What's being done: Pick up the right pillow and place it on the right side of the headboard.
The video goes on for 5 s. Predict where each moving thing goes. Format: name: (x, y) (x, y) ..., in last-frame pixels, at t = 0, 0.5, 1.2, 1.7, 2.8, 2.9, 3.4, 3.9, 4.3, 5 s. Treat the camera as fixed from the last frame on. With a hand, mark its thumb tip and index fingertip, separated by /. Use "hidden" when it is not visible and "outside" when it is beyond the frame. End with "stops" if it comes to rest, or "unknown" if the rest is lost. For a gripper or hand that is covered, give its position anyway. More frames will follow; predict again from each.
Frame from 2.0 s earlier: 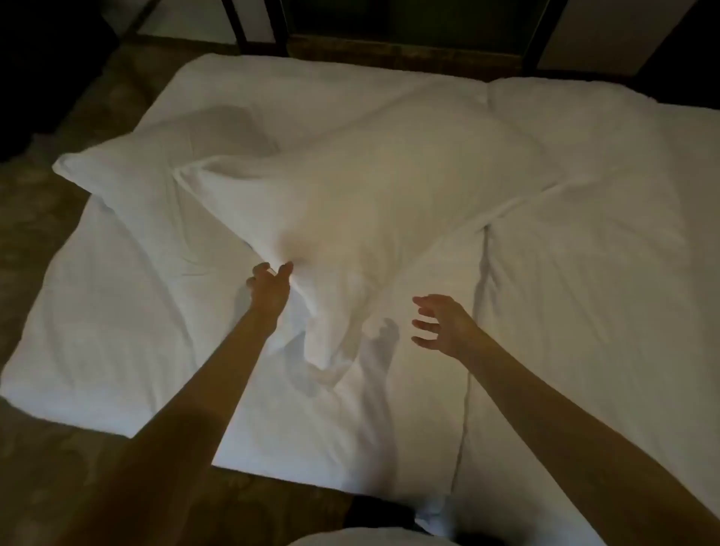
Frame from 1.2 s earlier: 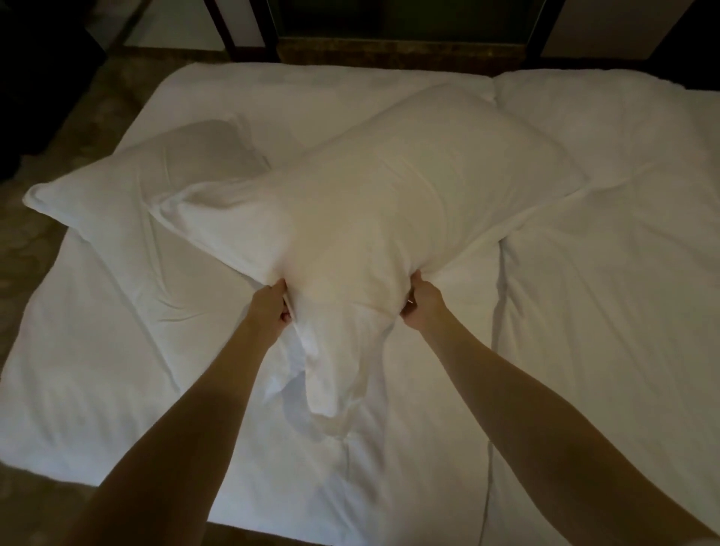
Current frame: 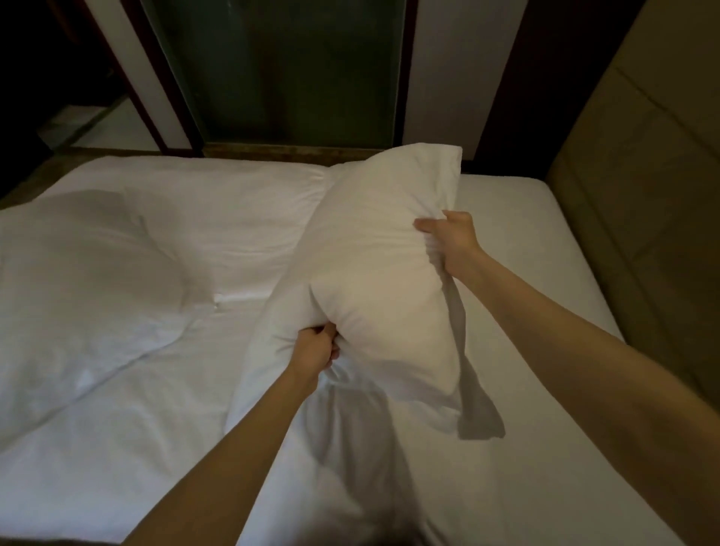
white pillow: (366, 270) (409, 329) (416, 334) (419, 333) (528, 207) (541, 191) (599, 192) (582, 201) (556, 222) (564, 217)
left hand: (333, 324)/(333, 340) (369, 416)/(377, 432) (355, 309)/(344, 316) (363, 291)/(363, 310) (477, 156)/(487, 169) (493, 144)/(501, 157) (569, 153)/(565, 161) (560, 142)/(547, 147) (551, 201)/(538, 198) (555, 195)/(548, 192)
right hand: (412, 227)/(426, 226) (471, 340)/(481, 352) (489, 326)/(503, 350) (486, 304)/(482, 328) (644, 115)/(642, 133) (665, 92)/(661, 112) (704, 54)/(686, 84) (676, 73)/(665, 96) (613, 179)/(628, 180) (651, 182)/(652, 167)

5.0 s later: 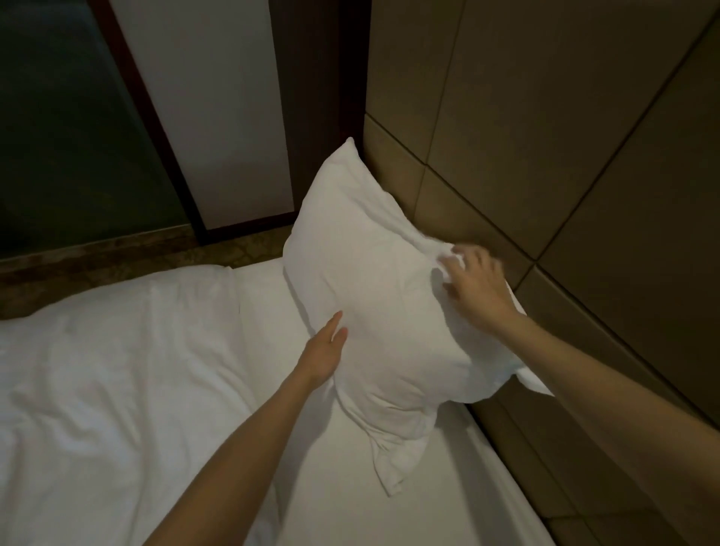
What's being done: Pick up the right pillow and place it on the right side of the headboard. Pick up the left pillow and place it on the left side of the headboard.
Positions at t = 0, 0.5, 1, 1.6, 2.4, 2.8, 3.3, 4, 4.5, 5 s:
left hand: (345, 325)/(340, 311) (319, 355)/(319, 339) (226, 498)/(277, 483) unknown
right hand: (451, 282)/(446, 258) (487, 366)/(480, 345) (494, 477)/(474, 482) unknown

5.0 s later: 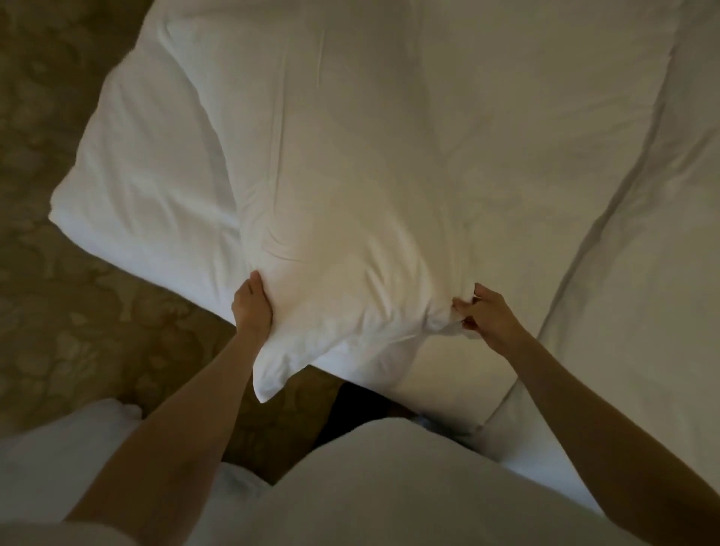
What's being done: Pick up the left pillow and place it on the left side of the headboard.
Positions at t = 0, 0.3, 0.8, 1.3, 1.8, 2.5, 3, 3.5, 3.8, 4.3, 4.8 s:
white pillow: (326, 169) (326, 168) (334, 180) (438, 240) (677, 333) outside outside outside outside outside outside
left hand: (252, 271)/(262, 280) (242, 241)/(254, 251) (251, 172)/(266, 194) (348, 198)/(365, 219) outside/(692, 300) outside outside outside outside outside outside
right hand: (452, 304)/(452, 298) (454, 238)/(465, 237) (418, 171)/(425, 189) (603, 188)/(613, 222) outside outside outside outside outside outside outside

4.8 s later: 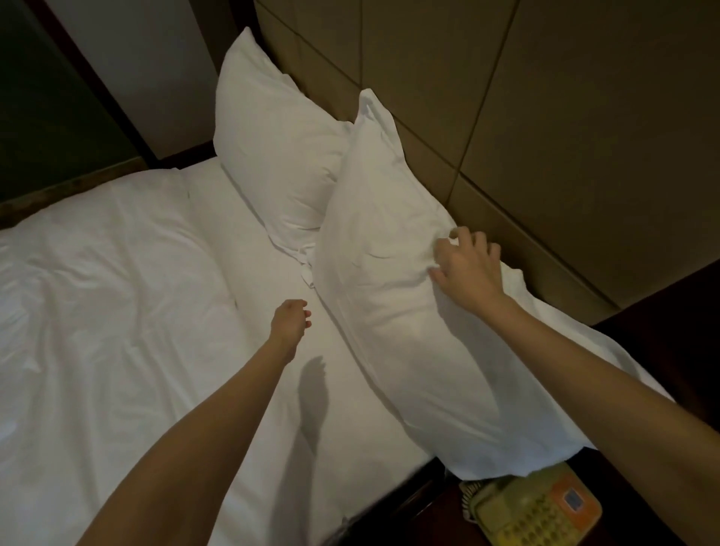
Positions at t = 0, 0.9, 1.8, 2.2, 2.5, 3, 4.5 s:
white pillow: (433, 321) (399, 279) (388, 271) (383, 271) (386, 270) (405, 271) (432, 316)
left hand: (300, 304)/(307, 305) (316, 243)/(318, 238) (311, 256)/(314, 262) (305, 255)/(308, 245) (307, 242)/(317, 237) (358, 206)/(353, 187) (398, 252)/(395, 229)
right hand: (434, 266)/(443, 249) (358, 194)/(375, 152) (369, 158)/(366, 155) (362, 157)/(361, 149) (385, 191)/(406, 179) (437, 242)/(460, 249) (567, 370)/(576, 376)

